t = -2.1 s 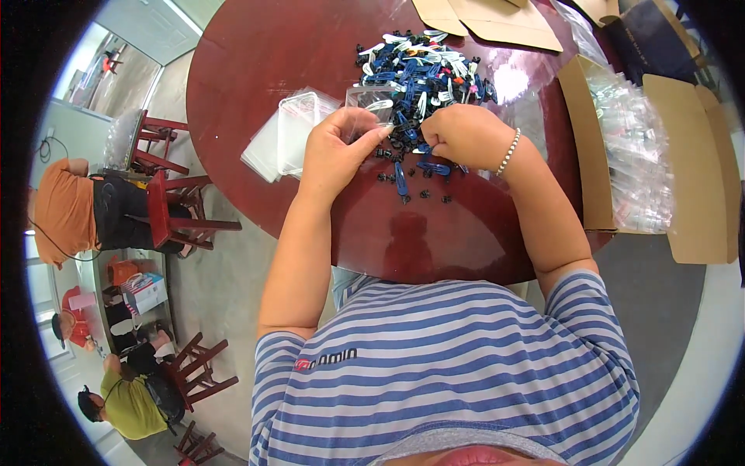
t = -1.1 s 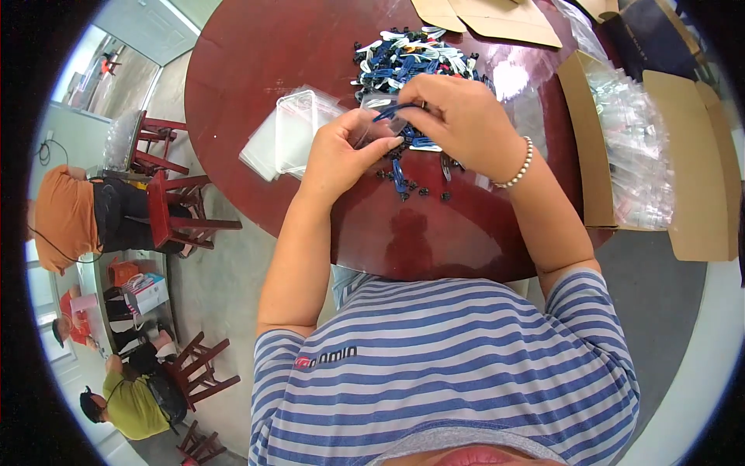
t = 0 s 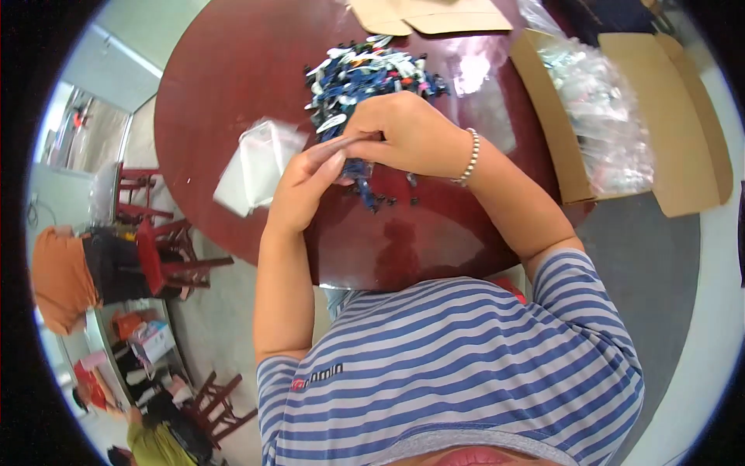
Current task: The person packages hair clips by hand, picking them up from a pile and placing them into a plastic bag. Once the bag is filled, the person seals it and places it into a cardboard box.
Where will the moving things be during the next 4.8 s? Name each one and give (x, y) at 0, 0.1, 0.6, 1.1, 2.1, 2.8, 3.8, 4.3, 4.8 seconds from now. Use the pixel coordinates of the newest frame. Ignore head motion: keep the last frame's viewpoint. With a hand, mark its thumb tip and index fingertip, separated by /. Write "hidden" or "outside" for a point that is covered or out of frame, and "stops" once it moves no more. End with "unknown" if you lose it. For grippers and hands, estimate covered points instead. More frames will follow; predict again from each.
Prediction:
clear plastic bag: (355, 157) (353, 120) (589, 93) hidden hidden hidden hidden hidden hidden
clear plastic bag: hidden hidden hidden hidden hidden hidden (271, 141) (274, 145) (323, 129)
blue snap hair clip: (356, 167) (364, 129) (584, 91) hidden hidden hidden hidden hidden hidden
left hand: (340, 156)/(356, 140) (348, 159)/(354, 135) (359, 165)/(361, 142) (344, 150)/(345, 142) (237, 136)/(244, 128) (233, 139)/(237, 132) (221, 146)/(225, 139) (221, 145)/(225, 136) (258, 124)/(279, 111)
right hand: (358, 154)/(350, 136) (372, 107)/(378, 99) (607, 85)/(609, 89) (554, 84)/(555, 72) (300, 164)/(287, 156) (294, 171)/(287, 166) (287, 170)/(288, 165) (287, 179)/(287, 176) (321, 92)/(316, 109)

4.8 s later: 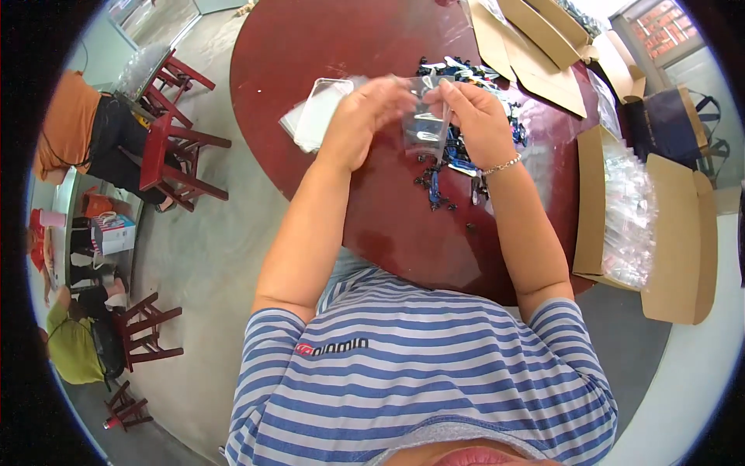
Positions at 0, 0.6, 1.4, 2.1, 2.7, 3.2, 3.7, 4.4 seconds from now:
clear plastic bag: (426, 116) (401, 89) (417, 89) (432, 128) (422, 122) (435, 120) (432, 131) (429, 143)
bunch of small black claw clips: hidden hidden hidden hidden hidden hidden (440, 206) (450, 128)
left hand: (378, 78)/(397, 79) (386, 90)/(389, 102) (421, 117)/(428, 114) (422, 180)/(440, 139) (428, 153)/(432, 128) (429, 149)/(429, 127) (431, 155)/(433, 131) (438, 169)/(443, 147)
right hand: (444, 86)/(428, 97) (457, 99)/(449, 106) (448, 103)/(438, 99) (434, 159)/(429, 153) (455, 139)/(457, 125) (452, 238)/(456, 194) (435, 212)/(436, 200) (453, 132)/(450, 114)

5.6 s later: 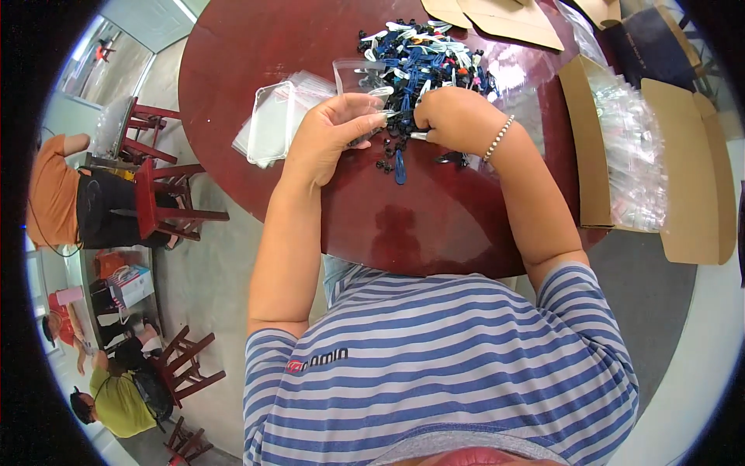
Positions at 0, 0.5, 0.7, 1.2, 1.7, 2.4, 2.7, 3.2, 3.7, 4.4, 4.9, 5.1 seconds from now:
clear plastic bag: (361, 86) (363, 85) (365, 84) (370, 86) (374, 96) (376, 94) (388, 111) (612, 90) (609, 94) hidden hidden hidden
clear plastic bag: hidden hidden hidden hidden hidden hidden hidden hidden hidden (306, 96) (323, 112) (351, 109)
blue snap hair clip: (399, 167) (399, 167) (399, 167) (399, 173) (389, 90) (371, 118) (408, 145) (611, 80) hidden hidden hidden hidden
left hand: (375, 116)/(373, 101) (379, 117)/(377, 103) (379, 117)/(376, 104) (380, 118)/(377, 106) (389, 129)/(386, 106) (389, 132)/(397, 112) (387, 149)/(409, 132) (395, 150)/(407, 123) (381, 126)/(390, 112) (255, 92)/(265, 82) (288, 82)/(293, 78) (346, 87)/(344, 85)
right hand: (431, 134)/(430, 125) (426, 132)/(427, 122) (418, 125)/(417, 117) (412, 166)/(411, 161) (399, 107)/(401, 97) (393, 110)/(387, 53) (396, 111)/(396, 54) (629, 83)/(628, 84) (617, 101)/(626, 96) (327, 124)/(321, 117) (346, 105)/(343, 102) (375, 94)/(380, 92)

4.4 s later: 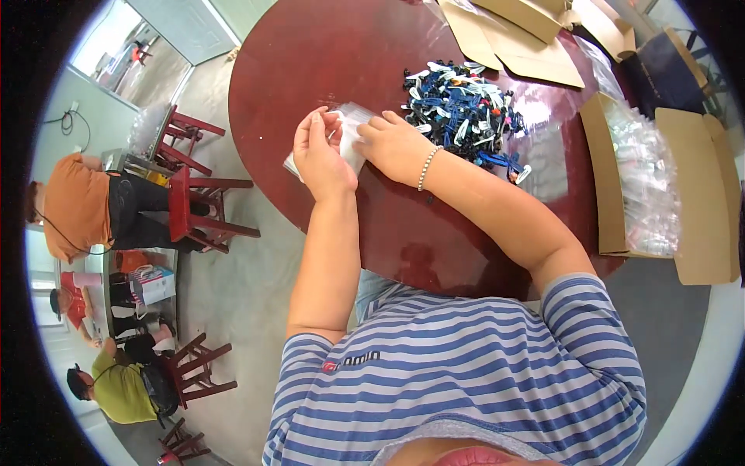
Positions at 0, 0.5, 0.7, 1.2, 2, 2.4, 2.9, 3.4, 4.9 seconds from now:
clear plastic bag: (355, 126) (373, 142) (398, 141) (413, 128) (415, 133) (415, 162) (409, 129) (408, 130) (397, 124)
bunch of small black claw clips: hidden hidden hidden hidden hidden hidden (423, 192) hidden (417, 171)
left hand: (311, 116)/(320, 109) (341, 111)/(345, 107) (394, 121)/(392, 119) (399, 131)/(398, 138) (412, 144)/(413, 132) (433, 167)/(434, 126) (409, 150)/(401, 124) (410, 146)/(399, 122) (403, 139)/(386, 114)
right hand: (373, 153)/(368, 146) (394, 137)/(392, 134) (421, 129)/(426, 128) (457, 120)/(444, 104) (437, 132)/(429, 125) (441, 185)/(430, 178) (466, 144)/(461, 122) (425, 199)/(416, 181) (426, 180)/(420, 166)

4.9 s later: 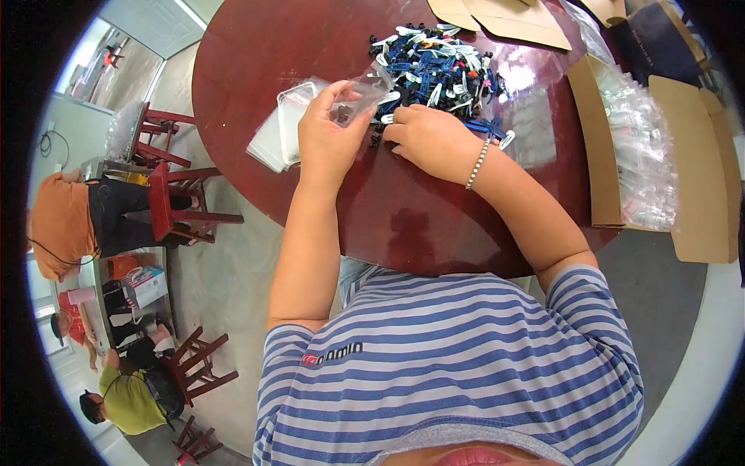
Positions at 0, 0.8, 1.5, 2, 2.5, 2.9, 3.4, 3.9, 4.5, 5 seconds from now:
clear plastic bag: (363, 94) (376, 99) (364, 93) (366, 91) (374, 95) (381, 104) (403, 118) (627, 88) hidden hidden
bunch of small black claw clips: (390, 143) (349, 113) (342, 115) (344, 114) (346, 113) (356, 118) (510, 91) (618, 97) hidden hidden
white snap hair clip: (396, 118) (396, 118) (396, 118) (394, 119) (421, 72) (385, 98) (394, 132) hidden hidden hidden
left hand: (371, 111)/(351, 85) (372, 117)/(360, 89) (374, 111)/(354, 84) (373, 110)/(351, 83) (373, 114)/(355, 85) (380, 121)/(367, 88) (405, 139)/(410, 107) (391, 122)/(393, 101) (297, 88)/(300, 79) (308, 88)/(311, 81)
right hand: (399, 152)/(392, 138) (419, 105)/(413, 94) (438, 137)/(444, 133) (402, 121)/(400, 115) (419, 73)/(426, 70) (407, 92)/(405, 81) (416, 106)/(412, 93) (642, 81)/(643, 85) (521, 90)/(526, 72) (367, 123)/(368, 122)

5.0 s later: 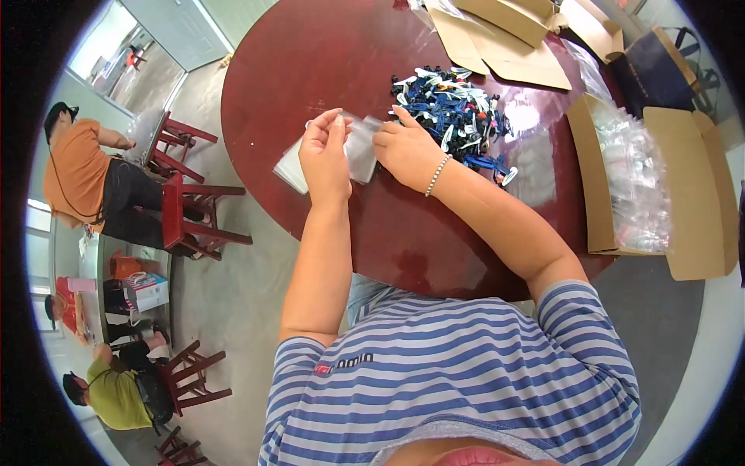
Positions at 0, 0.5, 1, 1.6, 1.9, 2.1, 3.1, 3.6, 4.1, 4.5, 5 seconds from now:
clear plastic bag: (363, 147) (390, 146) (390, 123) (397, 137) (394, 150) (395, 152) (403, 156) (392, 131) (397, 138) (401, 141) (419, 155)
bunch of small black claw clips: hidden hidden hidden hidden hidden hidden hidden hidden (422, 182) (427, 187) (442, 159)
left hand: (336, 118)/(338, 112) (363, 119)/(362, 114) (384, 134)/(386, 137) (396, 145)/(393, 144) (405, 157)/(406, 140) (403, 160)/(406, 140) (415, 176)/(405, 146) (402, 151)/(382, 127) (406, 155)/(390, 131) (405, 157)/(389, 133) (408, 167)/(406, 142)
right hand: (385, 155)/(386, 154) (409, 139)/(408, 142) (436, 109)/(420, 102) (413, 143)/(410, 123) (417, 151)/(408, 144) (412, 163)/(404, 160) (441, 162)/(428, 146) (428, 187)/(415, 169) (427, 190)/(424, 179) (430, 195)/(424, 183) (446, 167)/(443, 152)

